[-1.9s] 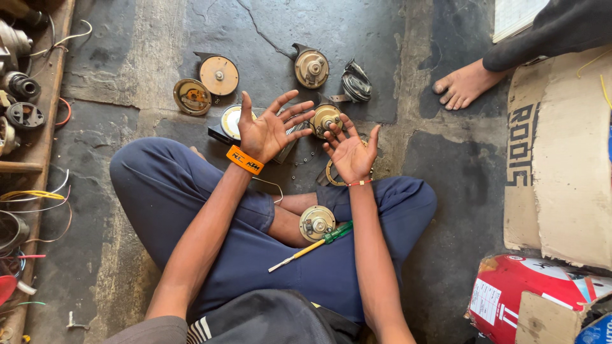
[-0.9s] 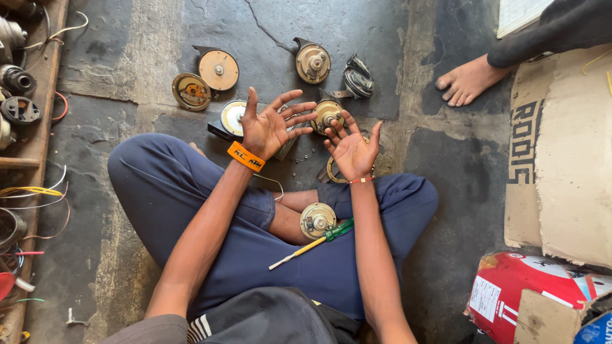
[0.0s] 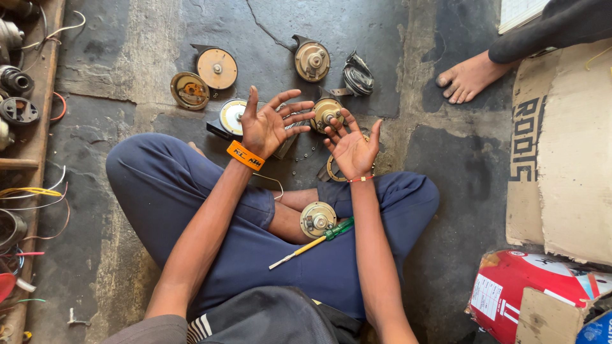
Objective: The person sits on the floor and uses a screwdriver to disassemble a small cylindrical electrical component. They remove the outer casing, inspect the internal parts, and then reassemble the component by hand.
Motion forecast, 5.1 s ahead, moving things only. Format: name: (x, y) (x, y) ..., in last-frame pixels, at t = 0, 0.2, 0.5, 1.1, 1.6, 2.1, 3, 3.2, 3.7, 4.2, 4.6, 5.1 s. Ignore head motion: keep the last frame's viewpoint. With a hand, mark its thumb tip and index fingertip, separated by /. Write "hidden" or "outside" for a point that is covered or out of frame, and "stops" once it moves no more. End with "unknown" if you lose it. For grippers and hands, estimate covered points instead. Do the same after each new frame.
round metal horn housing: (318, 220) (318, 220) (318, 220) (318, 220) (323, 222) (326, 180) (293, 145) stops
green and yellow screwdriver: (314, 243) (314, 243) (314, 243) (314, 243) (314, 243) (319, 240) (332, 177) stops
left hand: (249, 87)/(299, 92) (249, 88)/(300, 93) (251, 88)/(301, 93) (332, 191)/(332, 190) (326, 231)/(334, 201) (322, 194)/(336, 176) (302, 160)/(304, 142) (304, 158)/(303, 142) (305, 160)/(300, 140) (303, 161)/(300, 145) stops
right hand: (382, 121)/(343, 110) (382, 121)/(343, 111) (381, 122)/(342, 111) (383, 123)/(345, 113) (345, 214)/(345, 209) (349, 243)/(338, 232) (360, 197)/(359, 177) (358, 196)/(359, 178) (359, 198)/(357, 186) (361, 192)/(356, 178) (364, 193)/(356, 182) (365, 194)/(355, 185)

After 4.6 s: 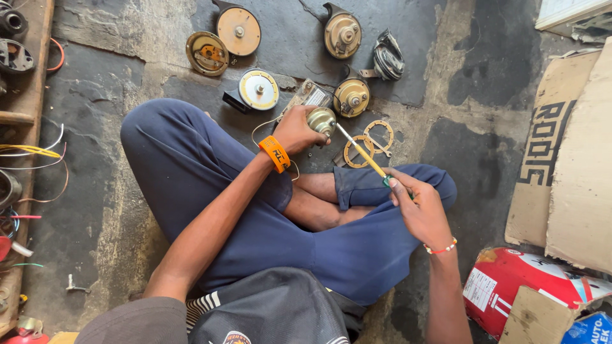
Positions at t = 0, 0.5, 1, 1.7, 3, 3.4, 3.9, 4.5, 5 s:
green and yellow screwdriver: (372, 162) (369, 162) (373, 160) (376, 164) (371, 169) (374, 172) (371, 175) (371, 174) (369, 166)
left hand: (327, 141)/(327, 126) (327, 141)/(327, 125) (328, 141)/(321, 122) (327, 147)/(325, 121) (326, 148)/(327, 125) (328, 149)/(338, 132) (333, 143)/(333, 134) (332, 145)/(333, 135) (328, 136)/(332, 105)
right hand: (391, 181)/(382, 169) (391, 183)/(380, 171) (385, 184)/(391, 175) (395, 183)/(396, 189) (383, 192)/(388, 176) (386, 193)/(390, 176) (383, 195)/(385, 177) (383, 196)/(383, 177) (382, 186)/(386, 178)

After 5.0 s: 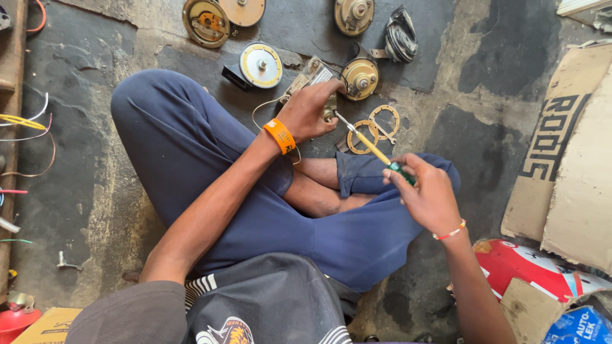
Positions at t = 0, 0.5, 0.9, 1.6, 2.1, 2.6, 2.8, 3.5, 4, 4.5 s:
left hand: (335, 118)/(342, 85) (335, 116)/(337, 100) (335, 121)/(338, 104) (335, 114)/(339, 97) stops
right hand: (389, 172)/(393, 164) (378, 173)/(384, 159) (388, 168)/(378, 168) (380, 174)/(385, 158) (382, 175)/(384, 174) (388, 168)/(375, 171) (380, 171)/(382, 173) (370, 179)/(384, 178) (383, 170)/(376, 171) (374, 175)/(380, 162)

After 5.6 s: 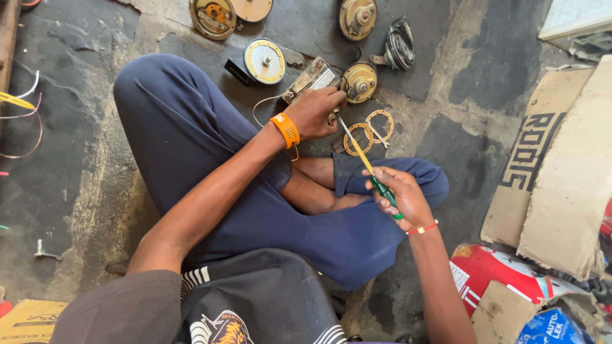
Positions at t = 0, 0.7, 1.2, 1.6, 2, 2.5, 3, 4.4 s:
round metal horn housing: (333, 114) (333, 113) (333, 113) (334, 114) (335, 114) (335, 114) (334, 113) (362, 159)
green and yellow screwdriver: (369, 167) (364, 159) (367, 159) (372, 160) (368, 161) (371, 168) (365, 158) (393, 146)
left hand: (334, 121)/(340, 105) (333, 122)/(339, 106) (334, 122)/(339, 106) (335, 122)/(341, 107) (336, 122)/(341, 106) (336, 122)/(343, 105) (335, 123)/(341, 106) (359, 172)/(369, 169)
right hand: (377, 173)/(366, 174) (371, 178)/(370, 170) (372, 180)/(380, 171) (385, 174)/(377, 167) (373, 181)/(379, 172) (384, 174)/(369, 172) (372, 180)/(379, 167) (387, 167)/(382, 155)

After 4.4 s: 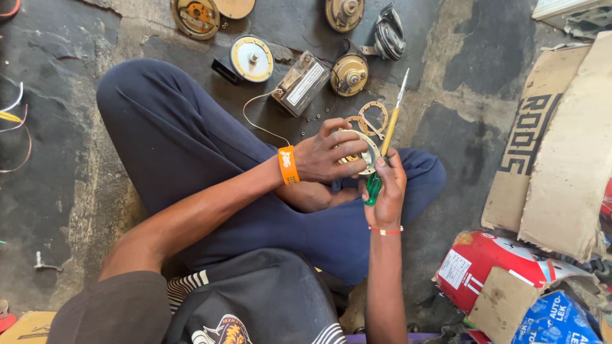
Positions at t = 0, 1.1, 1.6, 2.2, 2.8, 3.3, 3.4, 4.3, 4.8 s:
round metal horn housing: (356, 153) (364, 154) (361, 151) (352, 147) (338, 137) (340, 135) (344, 126) (340, 92) (340, 96)
green and yellow screwdriver: (387, 139) (394, 136) (383, 140) (374, 107) (364, 104) (362, 103) (368, 100) (383, 146) (387, 146)
left hand: (354, 166)/(364, 163) (359, 163)/(369, 145) (362, 163)/(364, 144) (362, 132)/(367, 134) (342, 115)/(355, 128) (342, 112)/(352, 118) (343, 108)/(349, 109) (345, 111)/(340, 77) (349, 115)/(338, 74)
right hand: (382, 161)/(377, 148) (382, 158)/(381, 145) (389, 152)/(376, 147) (364, 121)/(368, 119) (339, 119)/(360, 118) (345, 119)/(360, 116) (356, 115)/(361, 110) (388, 173)/(395, 156) (397, 173)/(400, 155)

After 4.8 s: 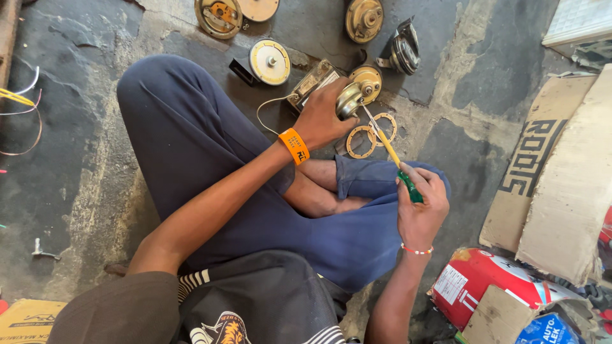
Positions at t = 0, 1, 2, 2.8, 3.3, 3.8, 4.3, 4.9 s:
round metal horn housing: (349, 100) (348, 104) (347, 109) (343, 109) (320, 107) (320, 105) (323, 104) (326, 104)
green and yellow screwdriver: (392, 153) (394, 152) (390, 154) (381, 160) (371, 160) (367, 157) (368, 156) (368, 152)
left hand: (356, 120)/(350, 79) (360, 124)/(352, 89) (355, 125)/(350, 98) (350, 127)/(348, 95) (337, 97)/(323, 88) stops
right hand: (400, 180)/(405, 163) (411, 182)/(409, 163) (405, 181)/(406, 163) (393, 189)/(395, 172) (378, 183)/(384, 165) (374, 180)/(378, 161) (377, 178)/(379, 159) (381, 175)/(377, 154)

